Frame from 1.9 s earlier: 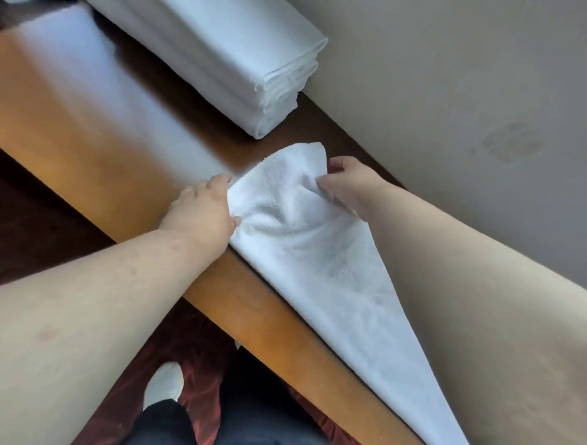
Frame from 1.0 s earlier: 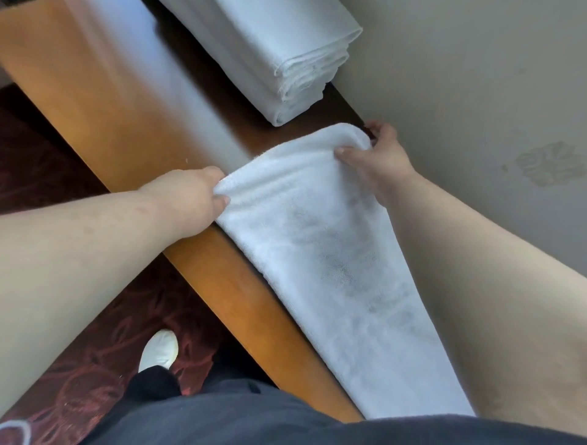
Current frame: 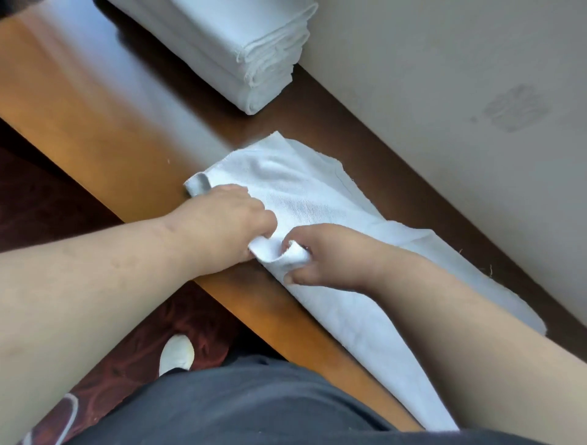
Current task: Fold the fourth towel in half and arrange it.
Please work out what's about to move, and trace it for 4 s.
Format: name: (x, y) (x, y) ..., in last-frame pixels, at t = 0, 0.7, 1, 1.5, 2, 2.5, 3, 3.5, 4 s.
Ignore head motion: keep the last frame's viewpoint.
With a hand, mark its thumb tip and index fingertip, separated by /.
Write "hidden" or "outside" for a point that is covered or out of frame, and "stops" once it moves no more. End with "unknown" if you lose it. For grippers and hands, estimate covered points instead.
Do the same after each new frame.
white towel with frayed edges: (362, 261) (356, 252) (357, 248) (355, 251) (371, 253) (372, 260) (347, 252) (331, 245) (369, 275)
left hand: (263, 240)/(267, 235) (250, 236)/(263, 203) (253, 229)/(264, 204) (241, 246)/(262, 204) (275, 269)/(280, 254) (293, 305)/(303, 232) (228, 173)/(217, 163) (207, 170)/(190, 173) (244, 240)/(272, 216)
right hand: (284, 280)/(288, 257) (315, 149)/(324, 144) (343, 118)/(356, 99) (333, 140)/(346, 119) (315, 259)/(326, 263) (321, 245)/(309, 242) (337, 116)/(332, 114) (322, 132)/(333, 114) (334, 316)/(363, 290)

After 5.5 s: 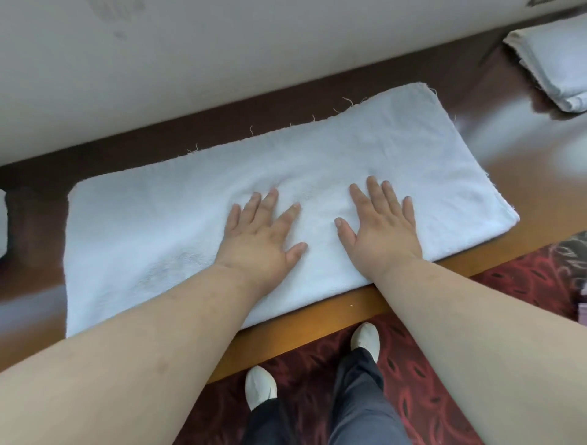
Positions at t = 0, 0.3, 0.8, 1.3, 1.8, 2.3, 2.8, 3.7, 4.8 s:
white towel with frayed edges: (289, 216) (289, 216) (290, 226) (285, 221) (283, 223) (294, 230) (293, 225) (326, 214) (303, 229)
left hand: (302, 237)/(296, 202) (190, 181)/(169, 147) (183, 174)/(178, 174) (225, 251)/(239, 236) (262, 270)/(259, 266) (240, 178)/(220, 178) (217, 150)/(198, 140) (364, 115)/(342, 91) (420, 185)/(429, 171)
right hand: (342, 217)/(357, 183) (344, 216)/(358, 184) (350, 217)/(360, 187) (351, 217)/(365, 184) (379, 239)/(363, 221) (377, 239)/(362, 225) (372, 232)/(364, 224) (367, 235)/(364, 230) (362, 228)/(373, 211)

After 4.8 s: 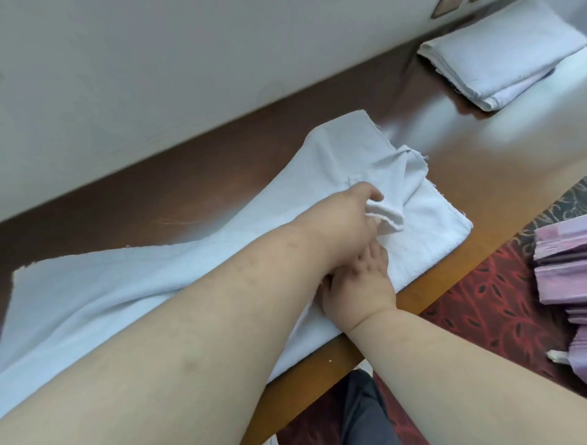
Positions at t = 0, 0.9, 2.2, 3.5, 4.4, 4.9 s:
white towel with frayed edges: (266, 271) (254, 298) (239, 304) (214, 295) (217, 281) (191, 302)
left hand: (374, 216)/(379, 198) (171, 331)/(149, 329) (68, 329)/(48, 343) outside outside (1, 377)/(2, 322)
right hand: (325, 268)/(332, 246) (323, 274)/(327, 257) (318, 281)/(322, 252) (222, 187)/(216, 182) (96, 277)/(77, 255) (104, 274)/(87, 242)

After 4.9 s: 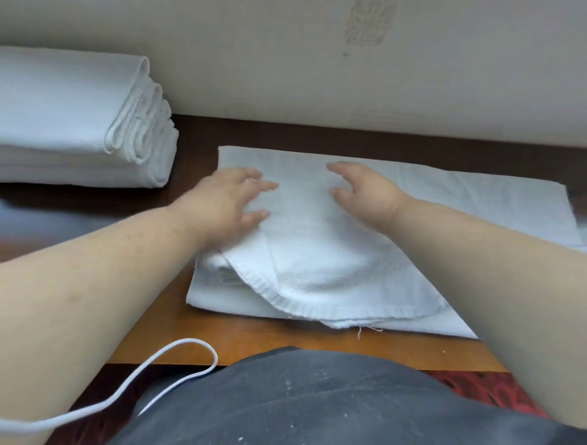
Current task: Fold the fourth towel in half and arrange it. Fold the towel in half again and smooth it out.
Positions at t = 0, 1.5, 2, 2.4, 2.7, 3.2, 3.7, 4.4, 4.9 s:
white towel with frayed edges: (381, 239) (405, 252) (402, 247) (376, 234) (370, 234) (387, 238) (389, 240) (404, 241) (387, 237)
left hand: (267, 208)/(273, 179) (246, 205)/(258, 206) (238, 145)/(231, 154) (230, 138)/(238, 117) (310, 219)/(317, 205) (424, 237)/(443, 215) (435, 258)/(458, 230) (432, 316)/(433, 269) (383, 283)/(395, 283)
right hand: (334, 188)/(329, 162) (502, 262)/(514, 273) (562, 204)/(577, 193) (519, 209)/(527, 183) (550, 194)/(540, 191) (537, 206)/(549, 204) (539, 198)/(538, 212) (561, 214)/(567, 203) (578, 268)/outside

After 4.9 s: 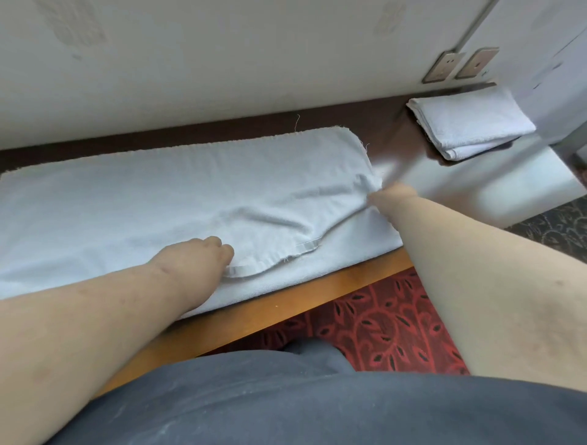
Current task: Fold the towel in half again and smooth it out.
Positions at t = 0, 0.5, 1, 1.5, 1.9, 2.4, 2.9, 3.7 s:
white towel with frayed edges: (197, 225) (218, 226) (224, 218) (209, 221) (204, 226) (179, 227) (178, 226) (205, 225)
left hand: (203, 268)/(218, 264) (171, 200)/(191, 198) (179, 179)/(193, 142) (197, 207)/(199, 169) (115, 267)/(114, 243) (31, 219)/(23, 185) outside (9, 311)/outside
right hand: (368, 197)/(381, 199) (372, 146)/(367, 152) (359, 121)/(360, 123) (293, 161)/(294, 147) (120, 205)/(143, 225) (77, 180)/(66, 177) (17, 204)/(19, 195) (124, 236)/(130, 203)

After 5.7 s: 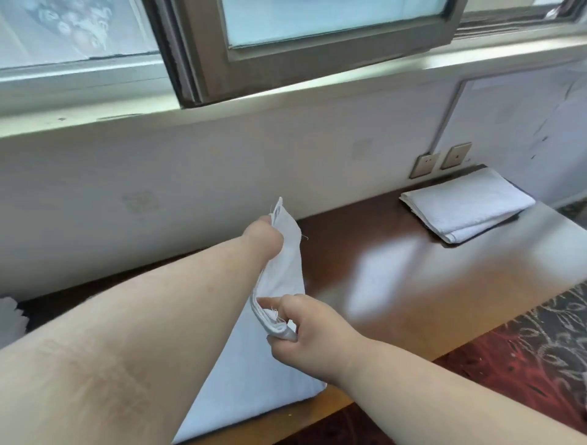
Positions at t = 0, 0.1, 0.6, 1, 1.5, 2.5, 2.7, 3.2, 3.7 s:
white towel with frayed edges: (257, 335) (214, 346) (63, 374) (115, 367) (149, 360) (149, 342) (153, 345) (153, 351) (152, 362)
right hand: (273, 336)/(266, 317) (227, 358)/(215, 346) outside/(2, 412) (64, 434)/(72, 414) (229, 352)/(212, 334) (182, 385)/(180, 371) (212, 397)/(209, 355) (250, 377)/(232, 359) (246, 374)/(240, 369)

